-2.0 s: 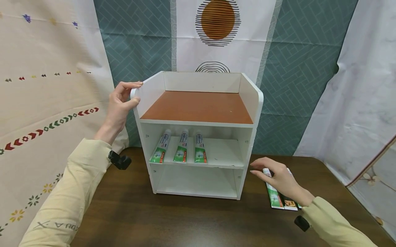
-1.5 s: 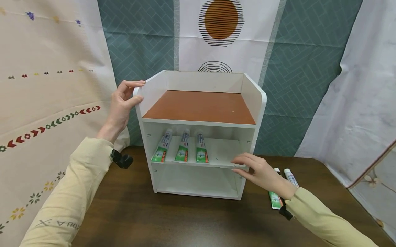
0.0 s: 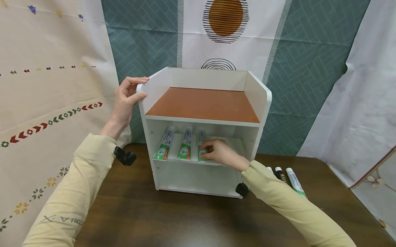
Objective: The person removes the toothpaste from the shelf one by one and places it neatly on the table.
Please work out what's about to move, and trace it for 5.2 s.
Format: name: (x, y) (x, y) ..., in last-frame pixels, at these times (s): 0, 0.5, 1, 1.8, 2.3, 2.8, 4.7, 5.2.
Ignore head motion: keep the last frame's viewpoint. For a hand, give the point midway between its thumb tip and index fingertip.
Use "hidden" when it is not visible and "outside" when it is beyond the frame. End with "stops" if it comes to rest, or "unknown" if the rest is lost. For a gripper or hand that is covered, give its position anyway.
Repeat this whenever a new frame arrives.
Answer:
green and white toothpaste tube: (202, 146) (202, 147) (210, 153) (237, 170) (264, 183) (284, 189) (316, 189) (314, 188)
right hand: (198, 154) (197, 155) (208, 162) (248, 180) (279, 190) (300, 196) (313, 199) unknown

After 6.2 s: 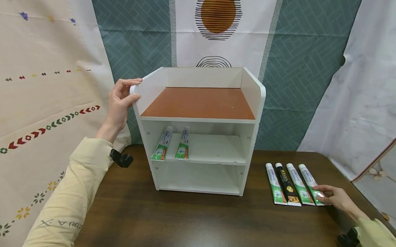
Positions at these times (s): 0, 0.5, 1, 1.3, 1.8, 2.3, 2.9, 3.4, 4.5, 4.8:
green and white toothpaste tube: (311, 183) (309, 186) (300, 187) stops
right hand: (314, 195) (315, 194) (303, 178) (282, 176) (252, 180) (233, 176) (208, 166) (186, 156) (175, 152) (179, 155)

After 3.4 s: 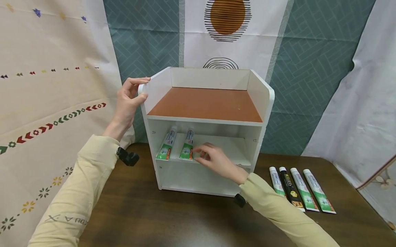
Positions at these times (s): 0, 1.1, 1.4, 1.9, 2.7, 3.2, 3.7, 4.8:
green and white toothpaste tube: (188, 145) (186, 145) (188, 149) (199, 155) (221, 183) (244, 184) (269, 183) (298, 176)
right hand: (192, 156) (181, 152) (185, 155) (201, 163) (233, 186) (257, 187) (285, 185) (309, 184)

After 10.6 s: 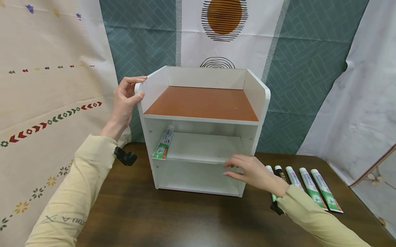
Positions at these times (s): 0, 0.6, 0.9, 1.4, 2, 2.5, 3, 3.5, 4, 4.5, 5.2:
green and white toothpaste tube: (164, 143) (164, 143) (164, 143) (164, 143) (163, 142) (160, 145) (163, 149) (172, 152) (188, 159) (214, 172) (258, 189)
right hand: (224, 174) (195, 157) (180, 152) (163, 149) (156, 148) (155, 152) (158, 154) (173, 155) (196, 165) (227, 177) (273, 191)

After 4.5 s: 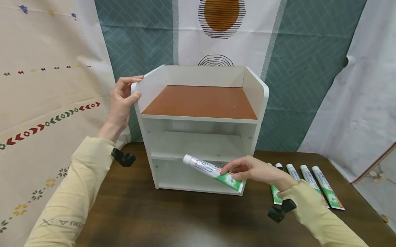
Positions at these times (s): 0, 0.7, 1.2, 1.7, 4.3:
green and white toothpaste tube: (213, 172) (258, 188) (282, 186) (294, 185) hidden
right hand: (225, 176) (272, 190) (297, 190) (304, 192) unknown

